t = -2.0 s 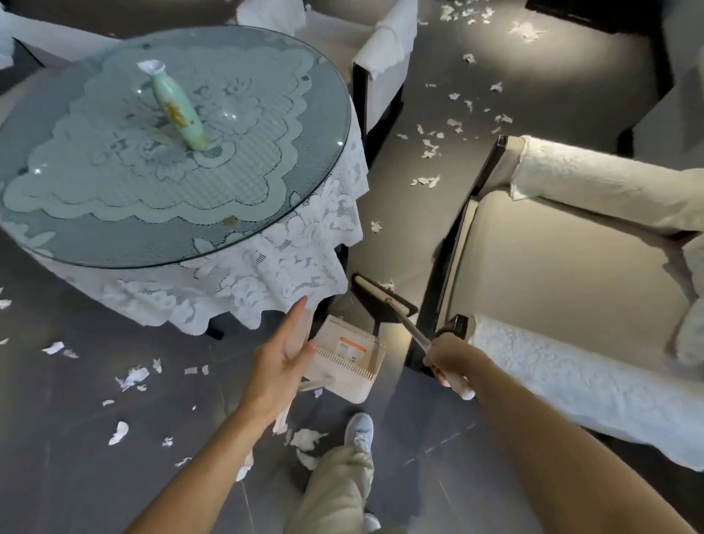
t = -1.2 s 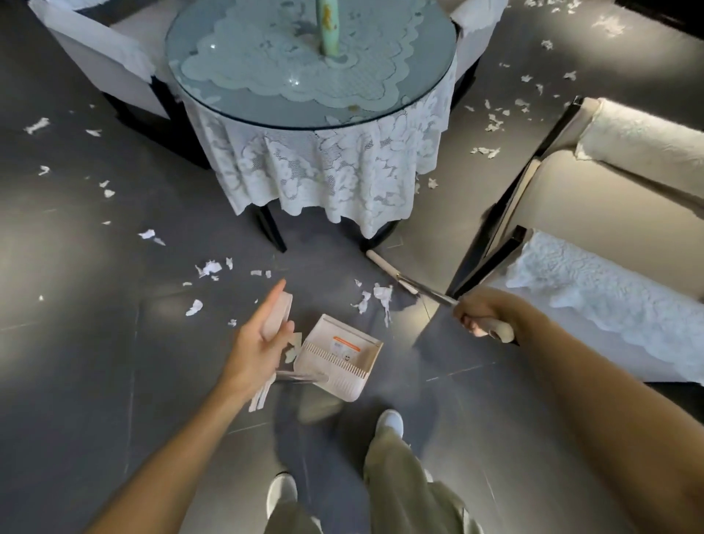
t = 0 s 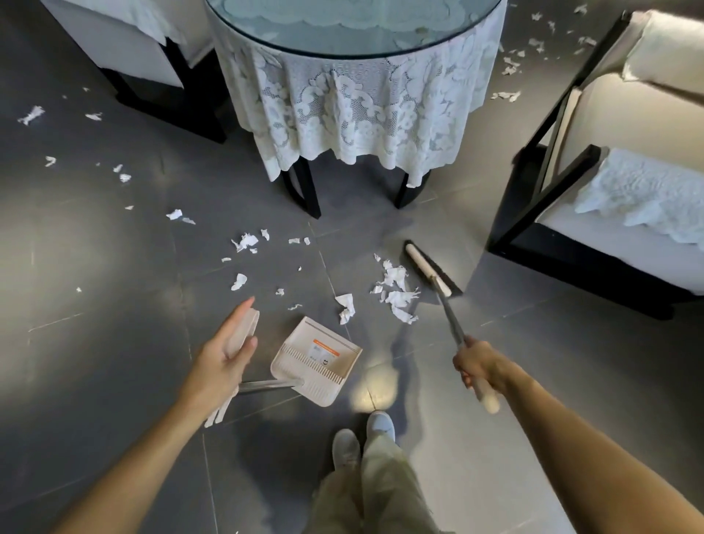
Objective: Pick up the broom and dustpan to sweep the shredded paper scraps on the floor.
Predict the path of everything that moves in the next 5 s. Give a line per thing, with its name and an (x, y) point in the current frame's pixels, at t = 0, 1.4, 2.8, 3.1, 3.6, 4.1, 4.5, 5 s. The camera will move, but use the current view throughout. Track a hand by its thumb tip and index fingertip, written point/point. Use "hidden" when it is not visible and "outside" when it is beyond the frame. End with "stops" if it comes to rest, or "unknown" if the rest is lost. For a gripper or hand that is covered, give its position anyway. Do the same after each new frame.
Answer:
broom with beige head and metal handle: (449, 312) (171, 319) (96, 229) (150, 183) (167, 211) (141, 200) (115, 229) (42, 255)
beige long-handled dustpan: (313, 362) (14, 365) outside (11, 230) (19, 224) outside (1, 230) outside
clump of white paper scraps: (396, 293) (206, 279) (170, 240) (170, 240) (170, 240) (170, 240) (161, 241) (83, 261)
left hand: (257, 333)/(260, 296) outside outside outside outside outside outside outside
right hand: (465, 361)/(458, 347) (161, 365)/(151, 364) (80, 279)/(88, 274) (153, 216)/(140, 219) (160, 251)/(171, 246) (138, 239)/(154, 237) (105, 275)/(127, 268) (31, 299)/(65, 279)

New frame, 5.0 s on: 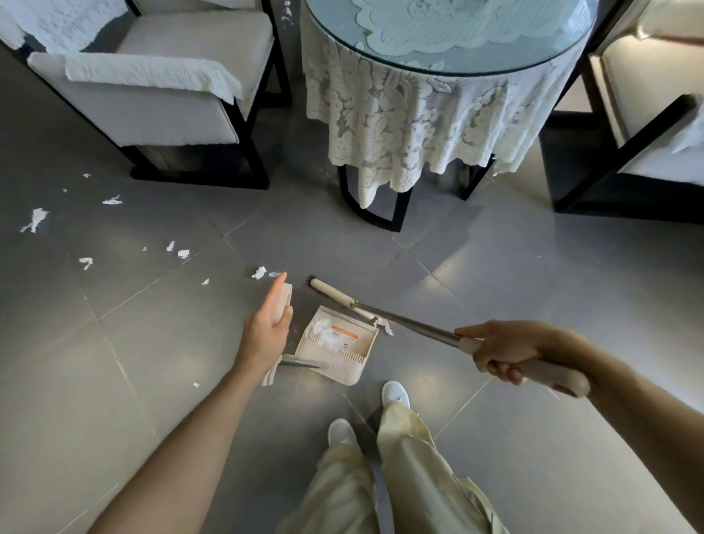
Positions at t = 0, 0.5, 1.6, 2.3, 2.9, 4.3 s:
broom with beige head and metal handle: (418, 327) (414, 358) (303, 426) outside (101, 355) outside
beige long-handled dustpan: (334, 347) (329, 379) outside outside outside outside
clump of white paper scraps: (331, 335) (330, 357) (205, 474) (78, 490) (95, 399) outside
left hand: (287, 308)/(286, 271) (292, 337)/(297, 301) outside outside outside outside
right hand: (485, 365)/(451, 341) (437, 416)/(431, 408) (344, 486)/(331, 449) outside (127, 403)/(127, 379) outside

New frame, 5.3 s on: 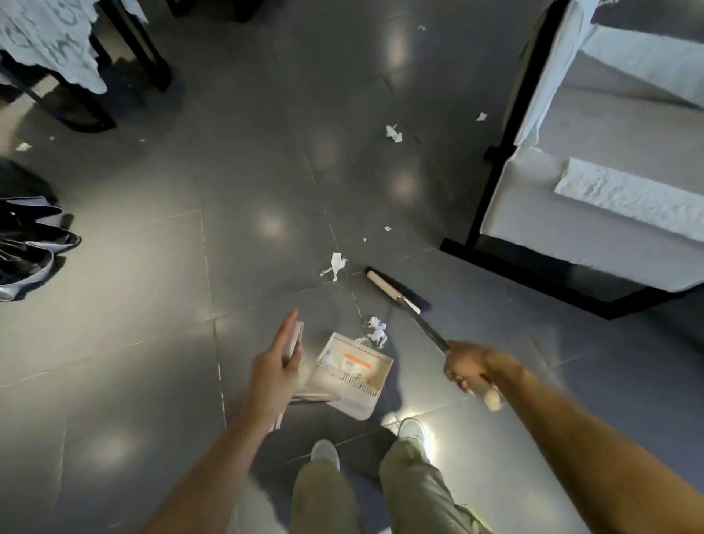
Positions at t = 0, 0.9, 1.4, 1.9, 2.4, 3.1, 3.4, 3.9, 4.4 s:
broom with beige head and metal handle: (425, 326) (360, 249) (375, 170) (300, 168) (344, 78) (406, 11) (395, 12) outside outside
beige long-handled dustpan: (347, 377) (280, 300) (277, 215) (266, 168) (289, 92) outside outside outside outside
clump of white paper scraps: (343, 369) (276, 291) (273, 207) (281, 142) (287, 86) outside outside outside outside
left hand: (301, 342)/(301, 307) (236, 254)/(235, 225) (231, 183)/(229, 158) (257, 136)/(261, 113) (266, 67)/(270, 47) outside outside outside outside
right hand: (450, 377)/(442, 362) (387, 286)/(376, 282) (384, 204)/(378, 204) (315, 184)/(311, 187) (352, 98)/(353, 97) (403, 28)/(403, 33) (393, 21)/(392, 30) outside outside

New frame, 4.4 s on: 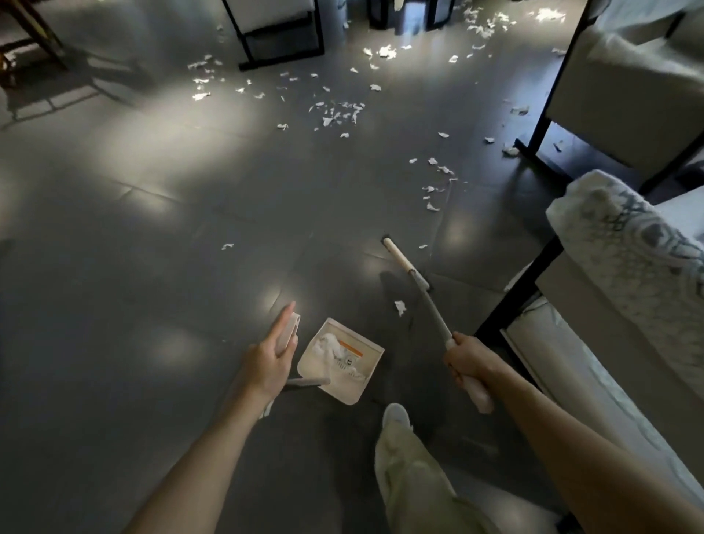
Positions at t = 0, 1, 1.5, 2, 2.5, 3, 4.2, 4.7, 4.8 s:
broom with beige head and metal handle: (432, 308) (369, 239) (444, 177) (407, 185) (352, 203) (374, 344) (333, 260) (369, 346) (382, 377)
beige long-handled dustpan: (339, 362) (342, 237) (378, 178) (383, 173) (322, 187) (297, 250) (275, 222) (308, 233) (319, 251)
clump of white paper scraps: (334, 352) (345, 227) (378, 171) (385, 165) (326, 181) (301, 244) (279, 217) (314, 228) (324, 247)
small white paper scrap: (400, 307) (387, 294) (400, 285) stops
left hand: (293, 334)/(288, 298) (334, 200)/(337, 174) (357, 150)/(363, 127) (373, 133)/(380, 114) (316, 155)/(329, 133) (307, 205)/(326, 185) (283, 186)/(303, 166) (327, 201)/(344, 176) (337, 214)/(361, 196)
right hand: (447, 351)/(445, 341) (380, 275)/(374, 269) (445, 203)/(443, 207) (415, 207)/(410, 212) (336, 240)/(341, 235) (341, 379)/(351, 379) (316, 289)/(314, 279) (337, 363)/(336, 351) (350, 393)/(350, 379)

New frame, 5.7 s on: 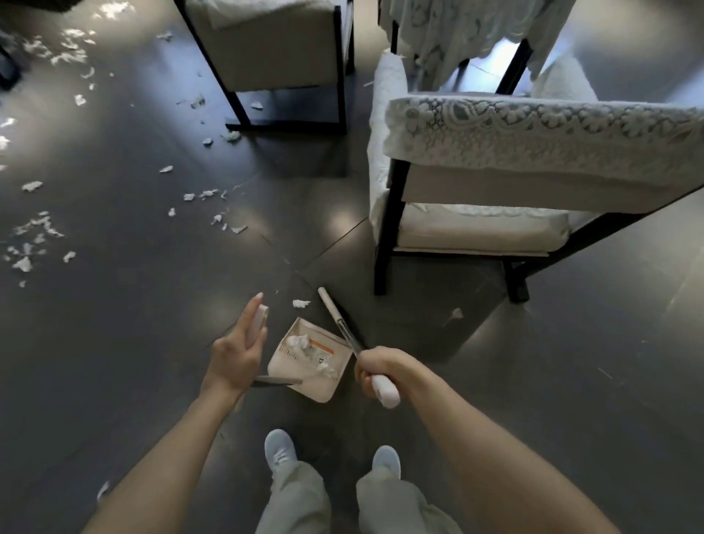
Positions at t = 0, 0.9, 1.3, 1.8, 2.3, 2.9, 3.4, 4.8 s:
broom with beige head and metal handle: (353, 342) (208, 294) (191, 242) (193, 130) (179, 106) (127, 88) (108, 84) (71, 149)
beige long-handled dustpan: (308, 361) (167, 308) (156, 275) (141, 183) (118, 132) (103, 117) (59, 120) outside
clump of white paper scraps: (306, 351) (161, 300) (153, 270) (139, 179) (114, 129) (100, 113) (54, 118) outside
left hand: (263, 327)/(257, 293) (136, 264)/(126, 235) (118, 246)/(107, 217) (94, 160)/(78, 139) (82, 113)/(69, 95) (77, 101)/(58, 82) (23, 113)/(1, 97) outside
right hand: (362, 377)/(353, 376) (226, 321)/(223, 323) (210, 261)/(216, 262) (209, 145)/(210, 144) (193, 118)/(198, 125) (144, 78)/(150, 95) (126, 86)/(130, 98) (95, 155)/(96, 162)

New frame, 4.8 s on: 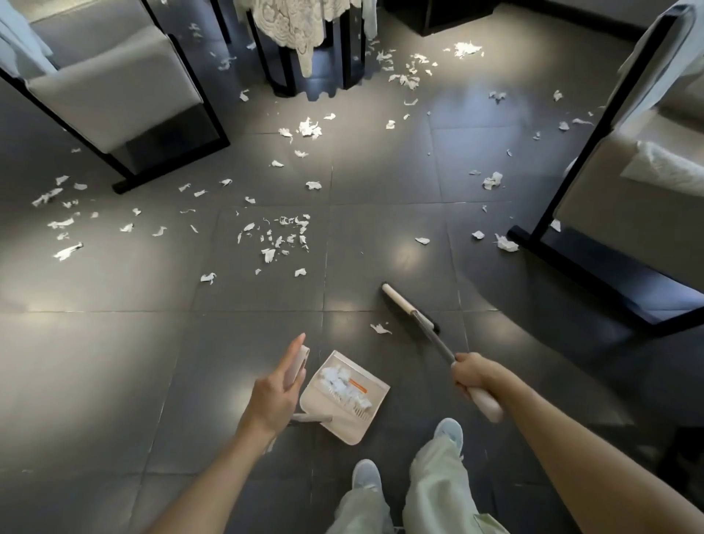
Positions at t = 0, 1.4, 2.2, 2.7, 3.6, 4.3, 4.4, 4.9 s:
broom with beige head and metal handle: (436, 341) (282, 466) outside outside outside outside outside outside
beige long-handled dustpan: (342, 397) outside outside outside hidden hidden hidden outside
clump of white paper scraps: (342, 389) outside outside outside hidden hidden hidden outside
left hand: (302, 370)/(295, 331) outside outside outside unknown
right hand: (462, 381)/(453, 380) (351, 466)/(330, 466) outside outside outside outside outside outside

